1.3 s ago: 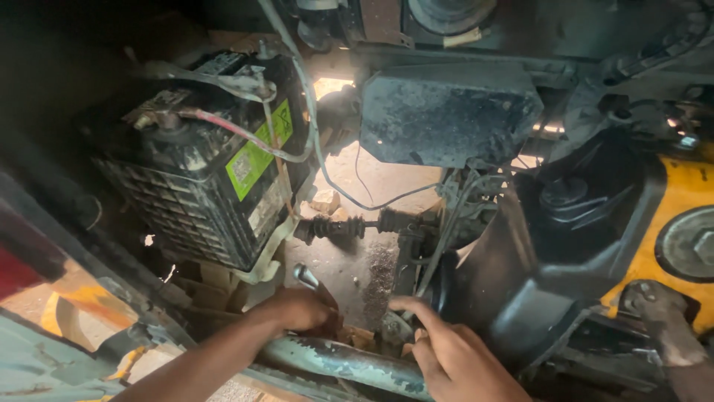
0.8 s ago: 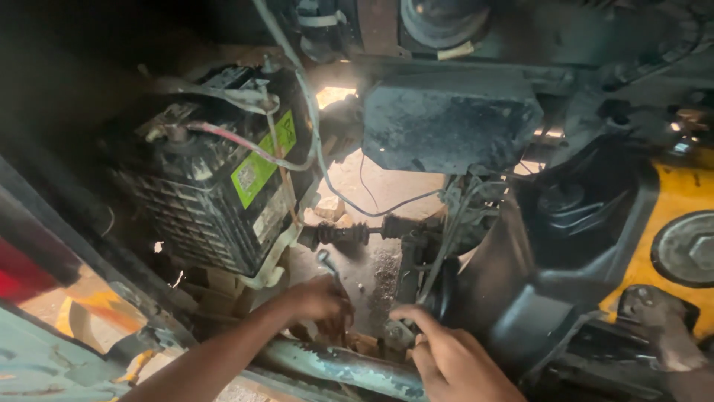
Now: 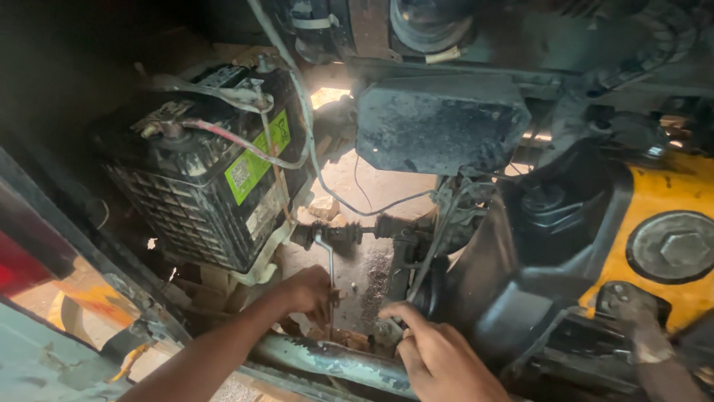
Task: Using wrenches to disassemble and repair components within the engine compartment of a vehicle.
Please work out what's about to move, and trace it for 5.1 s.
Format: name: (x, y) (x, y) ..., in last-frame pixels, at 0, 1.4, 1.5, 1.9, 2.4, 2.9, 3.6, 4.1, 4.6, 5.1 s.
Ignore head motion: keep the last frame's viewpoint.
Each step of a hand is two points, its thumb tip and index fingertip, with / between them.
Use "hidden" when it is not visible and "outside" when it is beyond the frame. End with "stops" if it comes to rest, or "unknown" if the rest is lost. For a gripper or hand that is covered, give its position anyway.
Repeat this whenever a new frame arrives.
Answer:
long offset ring wrench: (331, 281) (341, 275) (344, 286) (339, 299) (329, 304) (338, 295) (336, 296) (336, 296) (329, 294) (336, 294)
left hand: (336, 295)/(330, 301) (347, 270)/(338, 283) (350, 294)/(341, 310) (338, 304)/(347, 319) (328, 311)/(332, 325) (350, 301)/(343, 321) (362, 257)/(350, 277) (361, 263)/(352, 275) (359, 254)/(343, 262) (365, 224)/(355, 233)
right hand: (405, 347)/(382, 312) (404, 339)/(384, 318) (406, 339)/(385, 317) (412, 336)/(390, 313) (411, 335)/(388, 311) (409, 335)/(387, 311) (399, 336)/(382, 316) (393, 340)/(377, 322) (397, 339)/(384, 331) (388, 349)/(390, 349)

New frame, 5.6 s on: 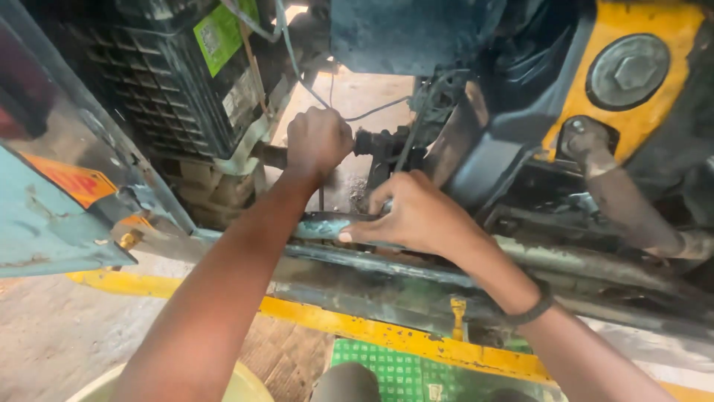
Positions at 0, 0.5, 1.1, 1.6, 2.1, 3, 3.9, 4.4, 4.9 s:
long offset ring wrench: (321, 184) (323, 188) (327, 187) (322, 180) (326, 184) (335, 178) (335, 187) (328, 183) (329, 190)
chrome ring wrench: (386, 207) (390, 208) (395, 210) (391, 204) (392, 212) (390, 210) (389, 218) (368, 218) (369, 219)
left hand: (342, 125)/(334, 131) (341, 134)/(333, 136) (348, 135)/(338, 135) (345, 129)/(337, 132) (343, 130)/(336, 128) (359, 140)/(353, 133) (369, 159)/(356, 157) (363, 155)/(345, 160) (362, 168)/(353, 163)
right hand: (347, 239)/(387, 232) (350, 245)/(393, 235) (353, 240)/(392, 229) (352, 241)/(390, 228) (350, 246)/(385, 227) (354, 245)/(386, 229) (354, 220)/(357, 229) (336, 231)/(330, 221) (360, 237)/(352, 243)

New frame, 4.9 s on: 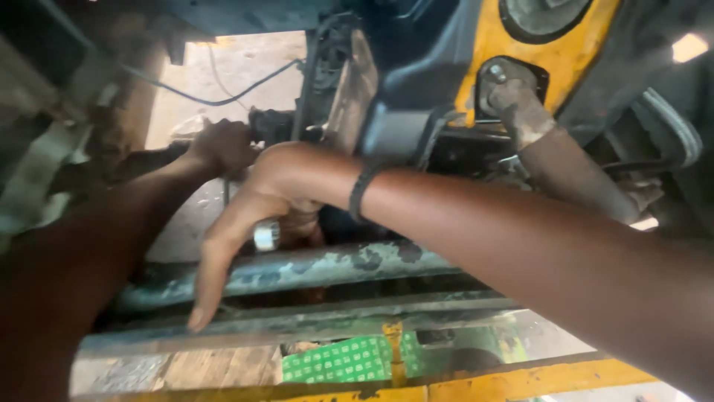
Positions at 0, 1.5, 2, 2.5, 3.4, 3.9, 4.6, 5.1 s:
long offset ring wrench: (226, 188) hidden hidden hidden (251, 193) (192, 218) (184, 230) (245, 235)
chrome ring wrench: (267, 234) hidden (234, 248) (259, 246) (274, 267) (274, 258) (276, 258) (291, 264)
left hand: (263, 153)/(251, 147) (225, 320)/(209, 311) (245, 349)/(236, 332) (258, 316)/(256, 298) (233, 231)/(243, 217) (202, 205)/(197, 210) (188, 220)/(194, 237) (242, 240)/(239, 228)

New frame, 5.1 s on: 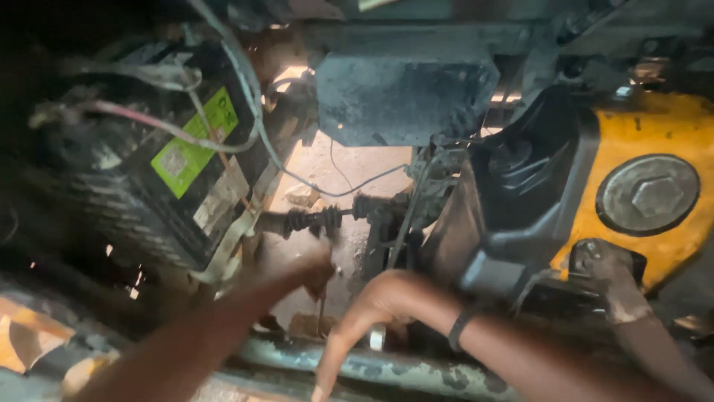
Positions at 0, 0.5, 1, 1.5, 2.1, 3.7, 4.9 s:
long offset ring wrench: (324, 288) (313, 291) (290, 272) (309, 314) (315, 251) hidden outside
chrome ring wrench: (377, 336) (369, 335) (360, 325) (349, 340) (398, 318) hidden hidden
left hand: (321, 292)/(320, 281) (323, 287)/(313, 293) (297, 289)/(300, 292) (325, 279)/(318, 284) (328, 249)/(331, 255) (251, 321)/(255, 349) (346, 279)/(345, 294)
right hand: (332, 380)/(325, 379) (321, 392)/(320, 385) (311, 378)/(318, 375) (323, 368)/(312, 380) (378, 313)/(387, 312) (330, 315)/(338, 323) (328, 330)/(347, 332)

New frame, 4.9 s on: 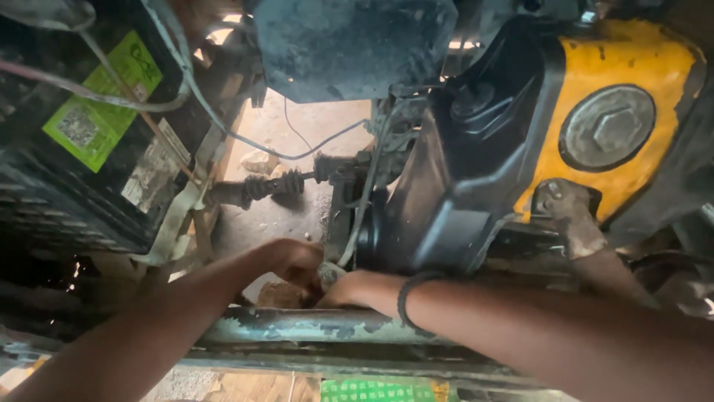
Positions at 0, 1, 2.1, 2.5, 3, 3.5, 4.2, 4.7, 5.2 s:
left hand: (322, 267)/(323, 283) (329, 287)/(330, 292) (295, 317)/(304, 317) (287, 327)/(292, 329) (294, 308)/(294, 315) (287, 319)/(296, 320) (297, 304)/(306, 295) (287, 310)/(303, 307) (295, 296)/(308, 287)
right hand: (307, 324)/(328, 323) (338, 306)/(350, 306) (323, 316)/(331, 318) (317, 316)/(329, 312) (312, 308)/(329, 304) (322, 308)/(341, 301) (332, 306)/(349, 302) (333, 294)/(347, 292) (333, 303)/(346, 306)

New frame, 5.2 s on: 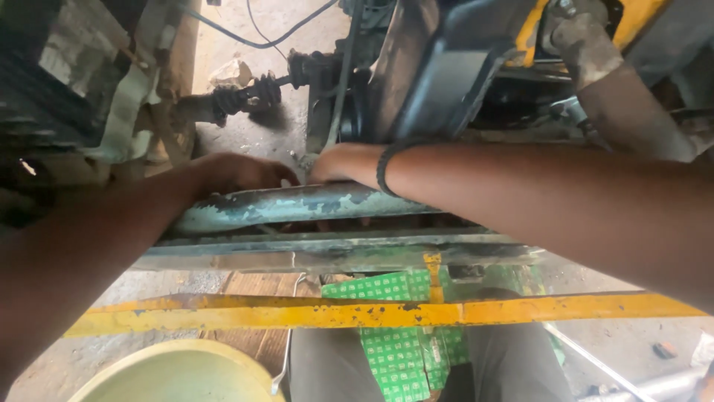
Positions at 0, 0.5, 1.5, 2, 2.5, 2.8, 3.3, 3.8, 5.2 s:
left hand: (275, 205)/(289, 197) (276, 217)/(292, 199) (284, 214)/(297, 198) (288, 211)/(298, 201) (291, 219)/(304, 202) (289, 221)/(301, 206) (288, 221)/(300, 212) (287, 215)/(297, 206) (279, 207)/(292, 195)

